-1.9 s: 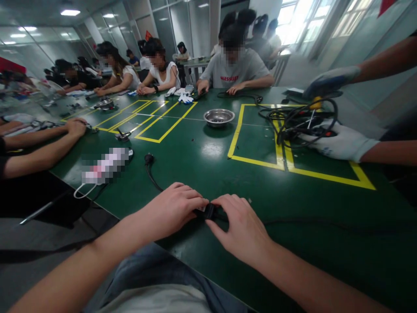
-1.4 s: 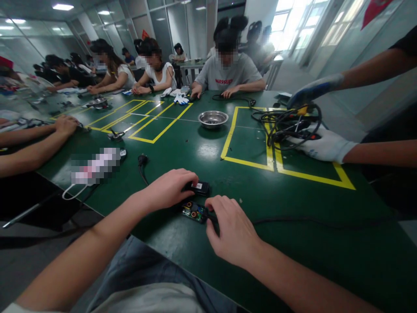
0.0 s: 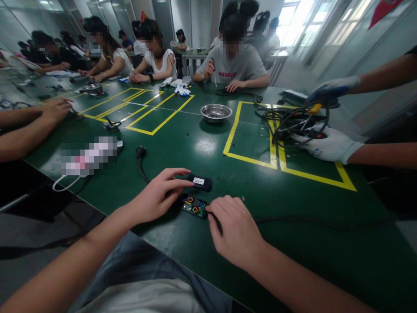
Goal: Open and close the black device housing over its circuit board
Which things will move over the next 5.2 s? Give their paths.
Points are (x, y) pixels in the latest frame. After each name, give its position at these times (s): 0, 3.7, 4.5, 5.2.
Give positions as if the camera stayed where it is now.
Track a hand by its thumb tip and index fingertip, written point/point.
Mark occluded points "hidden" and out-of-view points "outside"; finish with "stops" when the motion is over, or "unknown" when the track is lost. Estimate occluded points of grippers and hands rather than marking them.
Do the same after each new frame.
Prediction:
black housing cover with white label: (200, 183) (197, 207) (206, 189) (204, 188)
left hand: (180, 189)/(194, 187) (192, 215)/(204, 202) (198, 190)/(200, 191) (182, 199)/(188, 203)
right hand: (212, 214)/(207, 221) (198, 276)/(187, 270) (216, 211)/(208, 210) (216, 211)/(208, 216)

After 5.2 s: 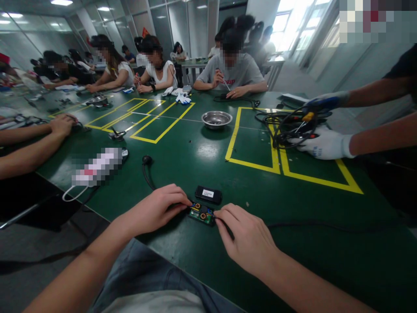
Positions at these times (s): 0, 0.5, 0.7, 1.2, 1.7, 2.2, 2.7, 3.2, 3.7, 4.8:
black housing cover with white label: (208, 195) (210, 195) (209, 193) (208, 195) (206, 215) (205, 215) (207, 195) (206, 194) (206, 194) (205, 213)
left hand: (187, 206)/(193, 210) (200, 196)/(210, 196) (210, 194)/(217, 189) (205, 198)/(212, 188) (202, 221)/(212, 211) (200, 220)/(212, 212) (200, 197)/(205, 197) (179, 207)/(192, 210) (183, 206)/(193, 210) (196, 216)/(208, 211)
right hand: (221, 218)/(214, 223) (221, 220)/(216, 225) (220, 220)/(217, 224) (222, 222)/(219, 223) (214, 227)/(212, 213) (212, 224)/(211, 215) (218, 221)/(215, 222) (218, 219)/(215, 225) (220, 219)/(217, 225) (214, 223)/(213, 213)

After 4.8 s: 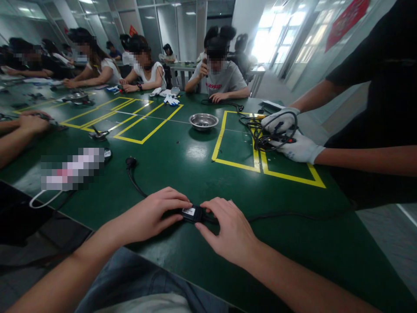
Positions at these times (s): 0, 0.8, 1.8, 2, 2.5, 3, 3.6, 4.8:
black housing cover with white label: (191, 212) (192, 196) (194, 193) (194, 193) (196, 190) (190, 213) (189, 193) (192, 193)
left hand: (183, 216)/(194, 210) (183, 199)/(189, 192) (170, 206)/(181, 207) (171, 208)/(179, 212) (193, 197)/(200, 188) (186, 219)/(196, 210) (187, 201)/(190, 191) (172, 210)/(177, 216)
right hand: (200, 222)/(199, 212) (201, 222)/(203, 211) (207, 217)/(202, 222) (206, 218)/(204, 225) (211, 221)/(205, 207) (202, 223)/(200, 213) (202, 223)/(201, 200) (203, 219)/(201, 224)

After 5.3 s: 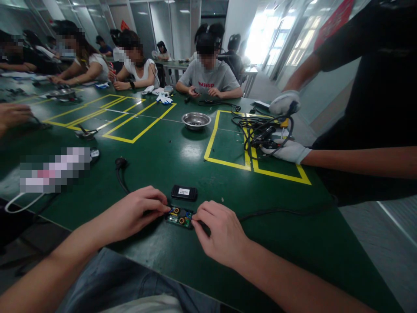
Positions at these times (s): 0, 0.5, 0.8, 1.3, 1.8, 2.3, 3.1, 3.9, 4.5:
black housing cover with white label: (184, 193) (184, 190) (181, 215) (182, 216) (185, 190) (185, 189) (185, 189) (182, 212) (182, 214)
left hand: (164, 212)/(169, 218) (181, 196)/(189, 183) (177, 223)/(187, 212) (178, 222)/(187, 213) (182, 193)/(186, 191) (164, 212)/(167, 220) (166, 209)/(168, 215) (178, 218)/(188, 205) (177, 220)/(188, 209)
right hand: (195, 220)/(194, 226) (197, 218)/(197, 207) (191, 226)/(189, 206) (187, 225)/(187, 213) (196, 220)/(194, 219) (197, 220)/(192, 223) (197, 219)/(194, 223) (192, 225)/(192, 197) (188, 223)/(190, 213)

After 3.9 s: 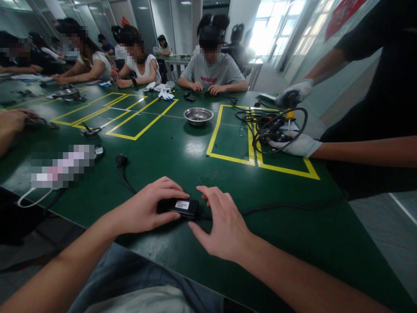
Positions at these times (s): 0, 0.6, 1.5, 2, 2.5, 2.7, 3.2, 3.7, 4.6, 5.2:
black housing cover with white label: (184, 207) (185, 209) (185, 199) (189, 188) (188, 188) (188, 188) (189, 188) (184, 203) (183, 190) (186, 190)
left hand: (180, 212)/(191, 200) (180, 215)/(191, 204) (181, 205)/(189, 194) (173, 194)/(178, 194) (166, 204)/(178, 202) (164, 204)/(177, 200) (170, 195)/(185, 190) (179, 208)/(189, 197) (180, 197)/(181, 188) (163, 208)/(174, 209)
right hand: (194, 220)/(195, 192) (190, 217)/(192, 208) (194, 217)/(195, 199) (200, 214)/(195, 216) (201, 212)/(197, 218) (201, 210)/(196, 214) (203, 212)/(199, 215) (200, 216)/(196, 192) (197, 217)/(201, 208) (202, 216)/(197, 219)

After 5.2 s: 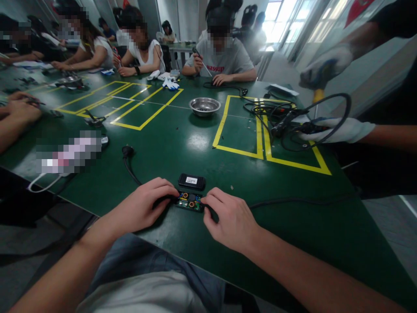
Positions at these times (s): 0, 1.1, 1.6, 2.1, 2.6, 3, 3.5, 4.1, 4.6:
black housing cover with white label: (192, 182) (193, 181) (192, 201) (192, 201) (194, 182) (193, 181) (193, 181) (194, 182) (192, 200)
left hand: (168, 198)/(179, 200) (192, 185)/(199, 177) (189, 207)/(198, 197) (188, 207)/(196, 197) (187, 185)/(191, 187) (167, 197)/(179, 199) (168, 196)/(180, 199) (189, 185)/(197, 178) (186, 205)/(195, 195)
right hand: (207, 207)/(201, 210) (211, 211)/(204, 189) (200, 209)/(199, 199) (200, 210)/(200, 195) (207, 210)/(200, 206) (207, 208)/(198, 207) (207, 206)/(199, 205) (209, 207)/(202, 189) (201, 208)/(198, 198)

